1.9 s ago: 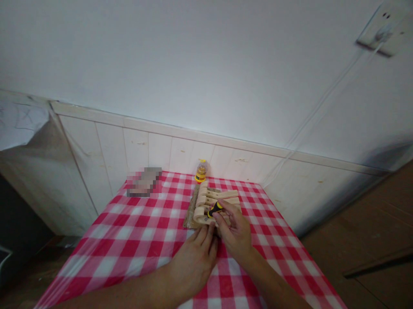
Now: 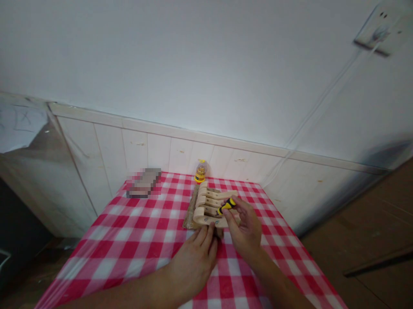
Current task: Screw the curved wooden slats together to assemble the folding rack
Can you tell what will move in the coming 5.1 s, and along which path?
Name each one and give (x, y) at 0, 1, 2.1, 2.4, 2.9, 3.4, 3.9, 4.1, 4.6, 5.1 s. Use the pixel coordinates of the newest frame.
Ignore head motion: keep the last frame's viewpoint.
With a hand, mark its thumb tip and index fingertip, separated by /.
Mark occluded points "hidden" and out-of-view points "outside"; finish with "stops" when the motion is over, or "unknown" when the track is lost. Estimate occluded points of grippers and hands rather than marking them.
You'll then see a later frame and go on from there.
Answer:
yellow and black screwdriver: (226, 206) (225, 207) (226, 208) (225, 208) (226, 208) (224, 208) (225, 207) (225, 207) (219, 208) (218, 207)
right hand: (225, 209)/(230, 197) (225, 211)/(224, 198) (227, 211)/(226, 197) (228, 209)/(226, 196) (225, 208)/(225, 198) (226, 211)/(224, 197) (224, 209)/(224, 197) (224, 208)/(224, 198) (218, 211)/(222, 198) (218, 211)/(219, 197)

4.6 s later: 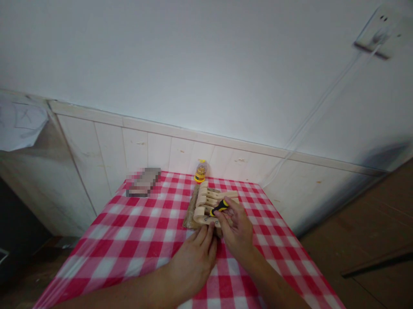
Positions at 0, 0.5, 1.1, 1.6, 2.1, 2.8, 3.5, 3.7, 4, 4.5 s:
right hand: (218, 211)/(222, 198) (218, 211)/(219, 197) (217, 211)/(217, 197) (214, 211)/(215, 198) (216, 213)/(214, 199) (216, 213)/(215, 199) (216, 211)/(215, 200) (219, 211)/(221, 199) (227, 209)/(229, 196) (225, 211)/(223, 199)

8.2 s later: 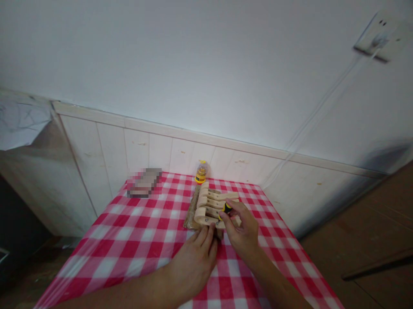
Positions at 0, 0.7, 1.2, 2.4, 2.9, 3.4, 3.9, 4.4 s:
yellow and black screwdriver: (226, 209) (219, 209) (214, 211) (216, 210) (217, 210) (215, 211) (221, 210) (229, 208)
right hand: (224, 209)/(224, 200) (219, 213)/(222, 200) (218, 215)/(215, 203) (216, 213)/(217, 201) (216, 211)/(217, 201) (218, 214)/(216, 202) (223, 212)/(222, 201) (230, 211)/(229, 199)

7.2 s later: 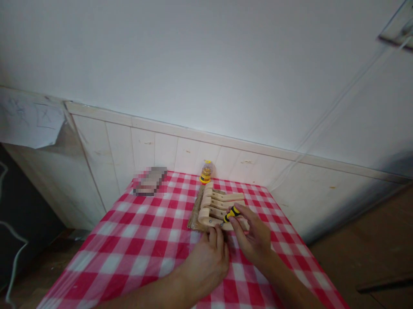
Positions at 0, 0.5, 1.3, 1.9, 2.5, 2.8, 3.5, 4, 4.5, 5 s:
yellow and black screwdriver: (232, 214) (231, 215) (230, 215) (231, 214) (232, 212) (233, 212) (231, 214) (232, 214) (224, 212) (223, 211)

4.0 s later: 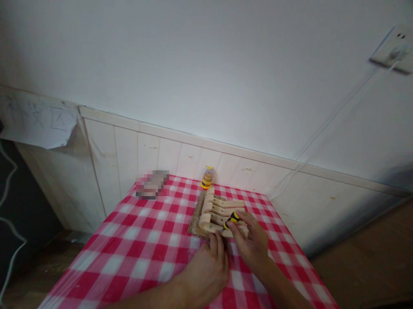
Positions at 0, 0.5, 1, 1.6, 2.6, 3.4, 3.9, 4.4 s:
yellow and black screwdriver: (232, 220) (224, 218) (223, 217) (224, 219) (223, 219) (223, 220) (223, 220) (234, 219)
right hand: (232, 220)/(234, 212) (226, 220)/(228, 210) (225, 220)/(226, 208) (223, 220)/(227, 209) (224, 220)/(225, 211) (225, 222)/(225, 211) (225, 222)/(226, 211) (235, 219)/(235, 210)

